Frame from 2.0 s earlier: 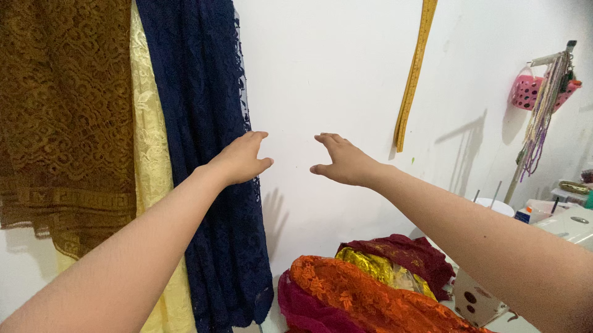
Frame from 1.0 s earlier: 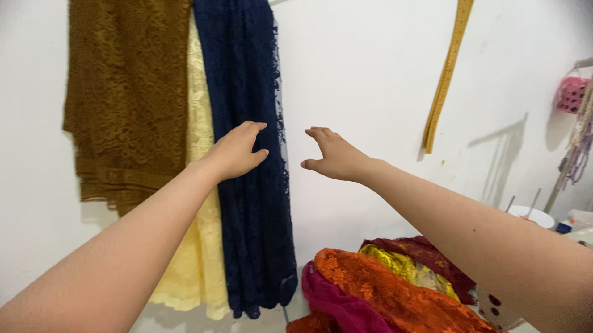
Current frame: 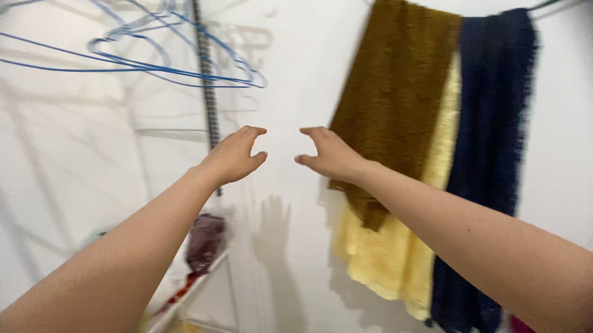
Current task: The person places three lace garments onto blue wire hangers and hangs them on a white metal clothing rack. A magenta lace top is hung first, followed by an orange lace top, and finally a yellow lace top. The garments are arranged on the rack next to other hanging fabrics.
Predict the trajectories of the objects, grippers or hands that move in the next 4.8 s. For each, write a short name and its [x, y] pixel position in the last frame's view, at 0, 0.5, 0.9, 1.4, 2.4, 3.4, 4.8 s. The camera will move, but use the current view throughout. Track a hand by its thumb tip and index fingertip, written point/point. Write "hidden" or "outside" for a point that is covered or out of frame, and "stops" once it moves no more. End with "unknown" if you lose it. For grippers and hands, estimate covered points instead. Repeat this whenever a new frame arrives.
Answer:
magenta lace top: [519, 325] [519, 325] [519, 325] [519, 325] [519, 325] [519, 325] [491, 254]
blue wire hanger: [93, 42] [93, 42] [93, 42] [112, 13] [193, 167] [411, 238] [542, 269]
left hand: [263, 155]/[263, 132] [196, 140]/[196, 144] [135, 66]/[133, 77] [166, 95]/[158, 67] [208, 149]/[199, 160] [417, 219]/[414, 220] [428, 164]/[444, 169]
right hand: [297, 160]/[303, 129] [252, 49]/[251, 63] outside outside [266, 149]/[257, 152] [428, 205]/[425, 221] [506, 242]/[534, 243]

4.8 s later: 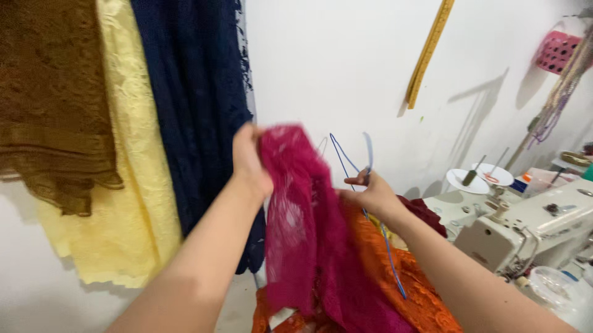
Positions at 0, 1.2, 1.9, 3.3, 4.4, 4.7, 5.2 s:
magenta lace top: [310, 240] [338, 181] [243, 234] [241, 236] [242, 231] [201, 245] [138, 288]
blue wire hanger: [366, 208] outside [402, 135] [232, 74] [253, 127] [217, 137] [127, 134]
left hand: [259, 128]/[275, 130] [308, 133]/[316, 133] [223, 88]/[224, 96] [223, 66]/[214, 86] [91, 10]/[104, 26] [136, 37]/[136, 28] [77, 122]/[54, 127]
right hand: [340, 191]/[359, 186] outside [383, 76]/[368, 88] [335, 77]/[322, 96] [294, 71]/[295, 95] [208, 74]/[203, 63] [133, 66]/[127, 76]

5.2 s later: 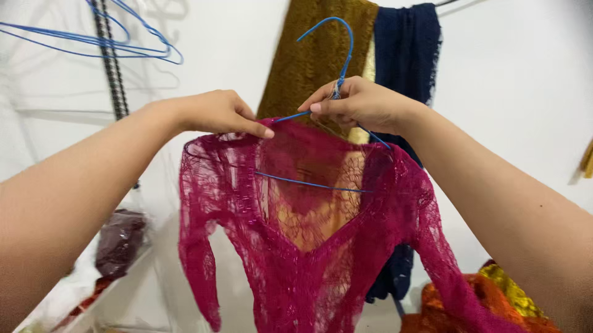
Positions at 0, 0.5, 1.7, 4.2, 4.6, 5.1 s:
magenta lace top: [310, 245] [239, 233] [181, 225] [93, 145] stops
blue wire hanger: [310, 148] [212, 128] [139, 100] [18, 33] stops
blue wire hanger: [83, 32] [83, 32] [83, 32] [90, 21] [142, 98] [214, 172]
left hand: [269, 138]/[248, 140] [200, 106]/[200, 107] [123, 67]/[111, 55] [35, 8]/outside [147, 140]/[150, 133] [216, 226]/[219, 223]
right hand: [313, 106]/[303, 113] [310, 146]/[315, 144] [271, 78]/[268, 76] outside [128, 34]/[136, 39] [194, 134]/[188, 140]

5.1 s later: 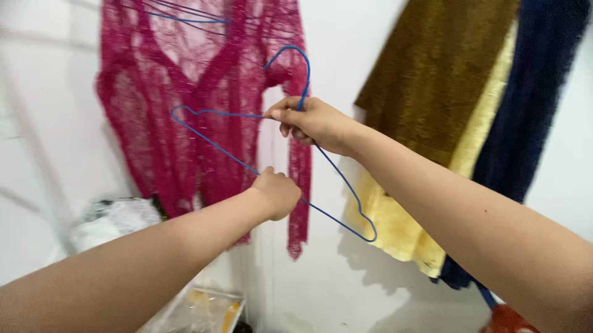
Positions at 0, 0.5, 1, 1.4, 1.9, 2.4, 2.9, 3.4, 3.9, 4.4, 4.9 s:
orange lace top: [508, 321] [508, 321] [508, 321] [543, 326] outside outside outside [523, 332] [580, 272] outside outside
blue wire hanger: [287, 153] [452, 231] outside [515, 332] outside [582, 234] outside outside outside outside outside
left hand: [280, 205]/[281, 203] [392, 256]/[407, 241] [473, 294]/[471, 295] [453, 249]/[438, 259] [482, 279]/[441, 229] [472, 309]/[461, 301] [447, 304]/[445, 286] [444, 290]/[440, 285] [534, 162]/[522, 161] outside [521, 184]/[537, 164]
right hand: [275, 113]/[267, 119] [461, 197]/[452, 201] [573, 306]/[539, 286] [528, 292]/[514, 298] outside outside outside outside outside outside outside

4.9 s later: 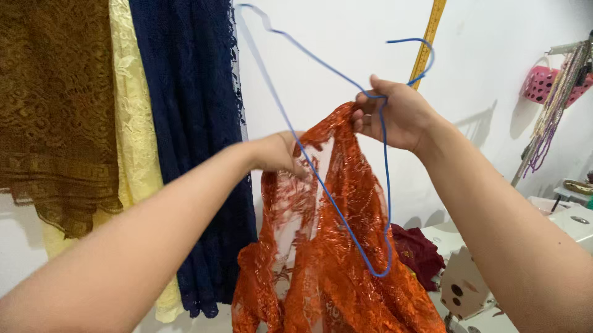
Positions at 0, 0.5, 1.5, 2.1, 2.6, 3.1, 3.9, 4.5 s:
orange lace top: [329, 240] [307, 230] [310, 243] [304, 239] [301, 225] [294, 212] [298, 191] [300, 171]
blue wire hanger: [338, 139] [376, 152] [367, 186] [371, 183] [325, 168] [310, 140] [309, 97] [311, 60]
left hand: [307, 168]/[317, 146] [244, 138]/[242, 149] [277, 136]/[280, 134] [304, 156]/[300, 154] [261, 124]/[247, 125] [251, 101]/[234, 104] [250, 69]/[235, 77] [244, 40]/[227, 52]
right hand: [375, 78]/[369, 96] [390, 103]/[388, 123] [347, 150]/[368, 166] [354, 134]/[372, 156] [381, 160]/[395, 133] [404, 143]/[403, 140] [375, 100]/[381, 84] [388, 40]/[386, 35]

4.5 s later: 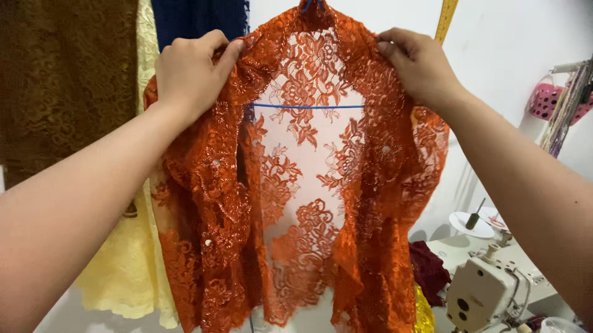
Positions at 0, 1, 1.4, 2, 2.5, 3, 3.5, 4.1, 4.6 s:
orange lace top: [296, 176] [276, 181] [270, 180] [78, 234] outside outside outside outside outside
blue wire hanger: [306, 65] [285, 76] [273, 72] [28, 95] outside outside outside outside outside
left hand: [239, 46]/[222, 57] [215, 51]/[204, 49] [191, 45]/[185, 49] outside outside outside outside outside outside
right hand: [381, 46]/[379, 41] [379, 63]/[375, 69] [367, 55]/[364, 60] [157, 53]/[159, 50] outside outside outside outside outside

